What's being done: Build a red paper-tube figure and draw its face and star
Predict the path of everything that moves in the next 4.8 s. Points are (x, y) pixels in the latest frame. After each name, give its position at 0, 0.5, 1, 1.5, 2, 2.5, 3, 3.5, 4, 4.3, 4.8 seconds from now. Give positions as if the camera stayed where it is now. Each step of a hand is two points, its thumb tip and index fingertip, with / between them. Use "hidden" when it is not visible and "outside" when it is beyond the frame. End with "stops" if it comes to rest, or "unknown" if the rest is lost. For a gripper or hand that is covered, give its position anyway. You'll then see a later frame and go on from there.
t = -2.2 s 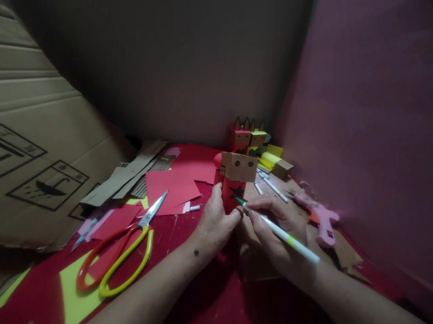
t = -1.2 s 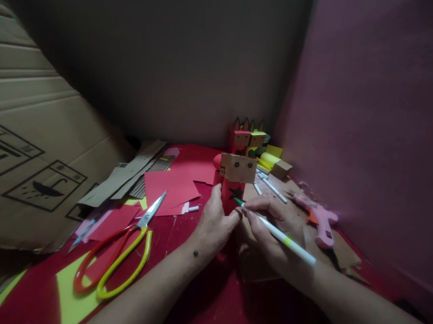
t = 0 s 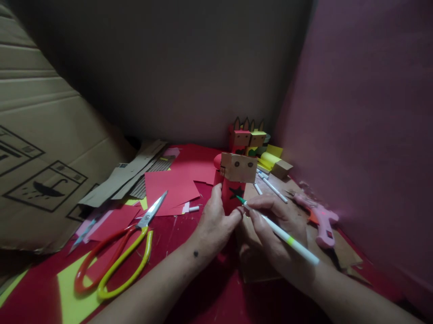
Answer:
white marker with green tip: (277, 229) (277, 230) (275, 229) (275, 231) (280, 227) (284, 228) (280, 227) (280, 227) (297, 229) (291, 227) (281, 229)
left hand: (242, 206)/(235, 187) (242, 206)/(235, 187) (243, 206)/(235, 187) (244, 206)/(234, 188) (243, 205)/(235, 187) (244, 204)/(236, 189) (243, 204)/(236, 189) (244, 204)/(237, 190) (245, 201)/(238, 187) (245, 197)/(236, 187) (248, 203)/(238, 186)
right hand: (254, 212)/(248, 209) (254, 212)/(248, 209) (251, 213)/(246, 209) (253, 214)/(247, 211) (257, 209)/(251, 209) (259, 211)/(254, 210) (257, 211)/(252, 211) (256, 211)/(251, 210) (270, 206)/(265, 202) (265, 205)/(259, 202) (256, 213)/(254, 207)

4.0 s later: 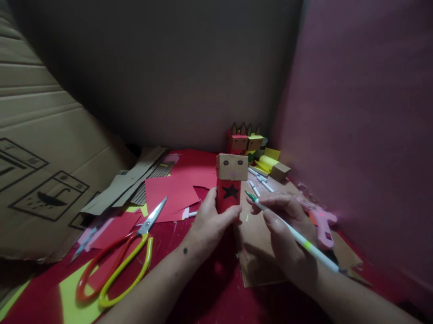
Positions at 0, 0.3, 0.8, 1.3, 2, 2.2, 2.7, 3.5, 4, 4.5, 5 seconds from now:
white marker with green tip: (292, 231) (287, 230) (277, 232) (276, 232) (289, 231) (290, 228) (290, 212) (287, 207) (289, 210) (275, 220) (271, 226)
left hand: (243, 205)/(236, 192) (242, 201)/(234, 191) (246, 207)/(236, 190) (248, 207)/(237, 189) (241, 207)/(237, 190) (245, 203)/(238, 185) (244, 198)/(237, 183) (245, 201)/(240, 187) (244, 201)/(237, 189) (245, 203)/(238, 191) (241, 202)/(235, 188)
right hand: (266, 209)/(261, 205) (262, 209)/(256, 205) (253, 217)/(250, 211) (253, 218)/(247, 213) (265, 213)/(257, 207) (265, 207)/(263, 200) (267, 194)/(262, 191) (264, 196)/(258, 192) (261, 200)/(263, 199) (252, 206)/(250, 206) (251, 211)/(247, 207)

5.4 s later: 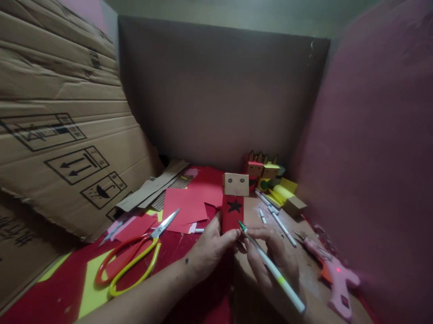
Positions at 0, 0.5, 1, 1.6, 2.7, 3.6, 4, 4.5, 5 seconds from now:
red paper figure with cardboard face and star: (234, 202) (235, 203) (235, 204) (235, 204) (235, 204) (235, 203) (230, 196) (223, 196) (225, 197)
white marker with green tip: (270, 265) (271, 265) (270, 264) (271, 264) (271, 265) (275, 263) (281, 264) (281, 265) (278, 257)
left hand: (244, 229)/(241, 215) (244, 230)/(241, 219) (245, 230)/(242, 220) (245, 229)/(242, 220) (244, 231)/(243, 223) (244, 231)/(240, 222) (235, 227)/(230, 210) (232, 219)/(226, 208) (236, 220)/(229, 207)
right hand: (252, 243)/(248, 236) (252, 243)/(248, 238) (252, 242)/(248, 238) (252, 243)/(248, 239) (252, 244)/(249, 240) (253, 241)/(251, 240) (251, 248)/(253, 254) (252, 244)/(252, 252) (254, 235)/(251, 234)

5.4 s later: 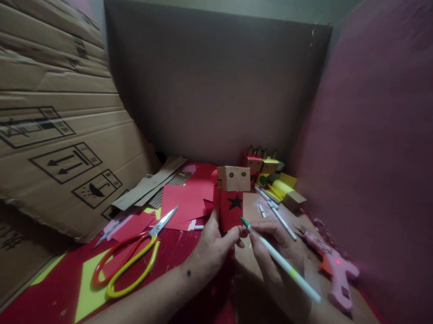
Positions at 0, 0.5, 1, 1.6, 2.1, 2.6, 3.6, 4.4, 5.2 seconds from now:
white marker with green tip: (279, 259) (279, 257) (277, 255) (276, 258) (271, 264) (271, 263) (276, 260) (279, 251) (279, 250)
left hand: (245, 224)/(239, 209) (245, 225)/(239, 211) (244, 224)/(239, 212) (245, 226)/(240, 216) (244, 228)/(239, 216) (244, 229)/(239, 217) (245, 235)/(240, 219) (246, 230)/(240, 223) (245, 229)/(240, 218)
right hand: (255, 235)/(252, 232) (253, 233)/(251, 231) (253, 233)/(251, 233) (252, 234)/(250, 233) (250, 242)/(246, 237) (248, 242)/(246, 238) (253, 239)/(249, 244) (253, 231)/(252, 234) (254, 230)/(252, 236)

